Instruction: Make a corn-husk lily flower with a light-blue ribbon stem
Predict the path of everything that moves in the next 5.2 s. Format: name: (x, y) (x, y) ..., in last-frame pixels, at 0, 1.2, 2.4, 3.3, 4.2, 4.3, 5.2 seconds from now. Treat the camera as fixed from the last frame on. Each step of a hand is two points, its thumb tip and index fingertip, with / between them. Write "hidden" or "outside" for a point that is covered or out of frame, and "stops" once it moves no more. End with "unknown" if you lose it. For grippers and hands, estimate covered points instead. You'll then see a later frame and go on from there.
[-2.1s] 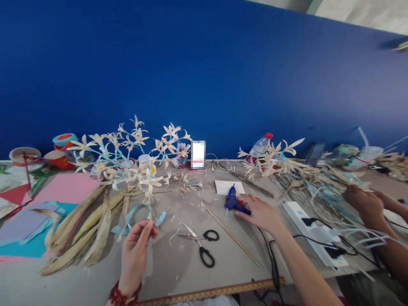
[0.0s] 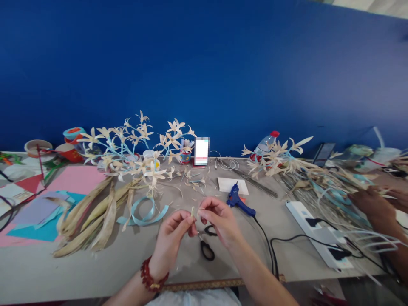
left hand: (192, 216)/(194, 223) (192, 217)/(194, 224) (193, 217)/(193, 225) (192, 220)/(193, 226) (189, 224)/(192, 225) (189, 225)/(192, 224) (187, 221)/(188, 222)
right hand: (199, 211)/(203, 211) (200, 210)/(199, 212) (199, 211)/(198, 212) (200, 214)/(198, 210) (207, 213)/(198, 215) (207, 211)/(199, 216) (202, 215)/(204, 226)

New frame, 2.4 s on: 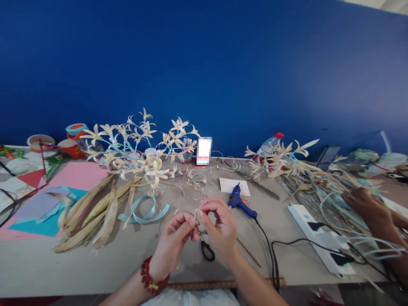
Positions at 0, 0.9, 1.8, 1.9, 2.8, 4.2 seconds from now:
blue hot glue gun: (239, 201) (239, 201) (239, 201) (239, 201) (239, 201) (258, 199)
small corn-husk flower on thin stem: (196, 217) (196, 217) (198, 220) (198, 220) (193, 214) (188, 207)
left hand: (195, 218)/(195, 226) (194, 221)/(195, 228) (191, 225)/(194, 226) (191, 225)/(194, 225) (189, 221)/(190, 223) (188, 216)/(187, 217)
right hand: (202, 212)/(201, 214) (202, 215)/(201, 211) (209, 214)/(201, 216) (209, 213)/(201, 217) (204, 216)/(205, 227) (254, 203)/(243, 199)

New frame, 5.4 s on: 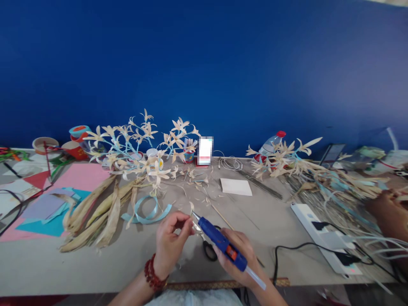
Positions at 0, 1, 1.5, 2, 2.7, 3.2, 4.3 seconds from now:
blue hot glue gun: (221, 242) (222, 243) (222, 241) (241, 201) stops
small corn-husk flower on thin stem: (192, 211) (192, 211) (192, 212) (181, 213) (177, 210) (177, 208) (194, 214)
corn-husk petal: hidden hidden hidden hidden (207, 196) (195, 198) (208, 222)
left hand: (191, 219)/(191, 222) (191, 220)/(191, 222) (192, 219)/(190, 224) (180, 221)/(178, 224) (177, 219)/(176, 222) (177, 215)/(177, 218) (194, 220)/(192, 225)
right hand: (221, 244)/(218, 241) (222, 246)/(220, 244) (222, 243)/(219, 239) (240, 211)/(242, 205) (214, 195)/(210, 193) (197, 198)/(198, 202) (204, 221)/(203, 223)

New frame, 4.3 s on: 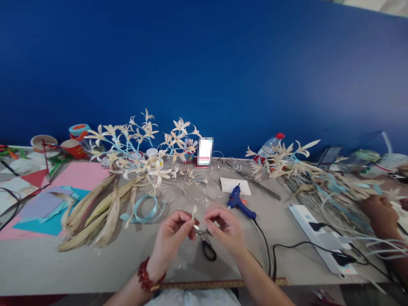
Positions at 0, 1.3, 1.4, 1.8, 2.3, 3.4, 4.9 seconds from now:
blue hot glue gun: (238, 201) (238, 201) (238, 201) (238, 201) (238, 201) (238, 201) (233, 240)
corn-husk petal: (208, 221) (200, 219) (200, 219) (199, 218) (199, 219) hidden hidden
right hand: (204, 221)/(203, 222) (203, 217)/(202, 221) (204, 217)/(202, 221) (203, 218)/(201, 220) (204, 219)/(202, 218) (206, 226)/(204, 226) (225, 246)/(221, 238)

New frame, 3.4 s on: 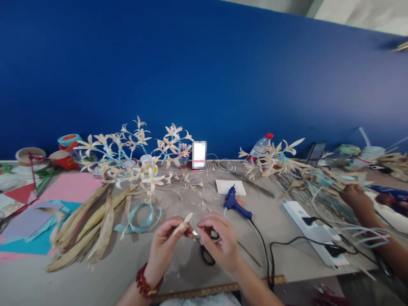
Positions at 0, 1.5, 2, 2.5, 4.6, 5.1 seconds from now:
blue hot glue gun: (234, 203) (228, 242) (221, 240) (221, 241) (229, 202) (231, 204)
small corn-husk flower on thin stem: (186, 222) (188, 213) (187, 215) (187, 215) (155, 214) (163, 220)
left hand: (184, 226)/(188, 230) (188, 220)/(187, 225) (187, 222)/(187, 226) (187, 221)/(186, 227) (159, 221)/(159, 224) (165, 228)/(165, 232)
right hand: (202, 230)/(199, 230) (222, 249)/(217, 241) (216, 246)/(215, 245) (216, 245)/(215, 246) (235, 209)/(235, 203) (185, 191)/(184, 191)

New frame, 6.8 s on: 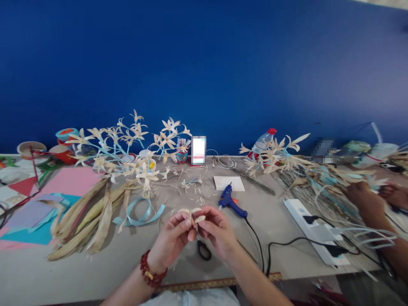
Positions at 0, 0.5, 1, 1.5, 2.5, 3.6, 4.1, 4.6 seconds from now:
small corn-husk flower on thin stem: (190, 212) (190, 213) (190, 215) (190, 214) (194, 229) (193, 228) (179, 217) (180, 216)
left hand: (191, 221)/(190, 225) (191, 222)/(190, 223) (191, 222)/(190, 226) (190, 222)/(190, 227) (190, 230)/(193, 236) (191, 229)/(193, 236) (177, 222)/(176, 225) (179, 221)/(179, 224)
right hand: (199, 222)/(199, 215) (203, 220)/(200, 220) (201, 218)/(196, 215) (201, 217)/(194, 214) (206, 227)/(202, 217) (204, 229)/(202, 219) (226, 200)/(224, 194) (231, 208)/(234, 194)

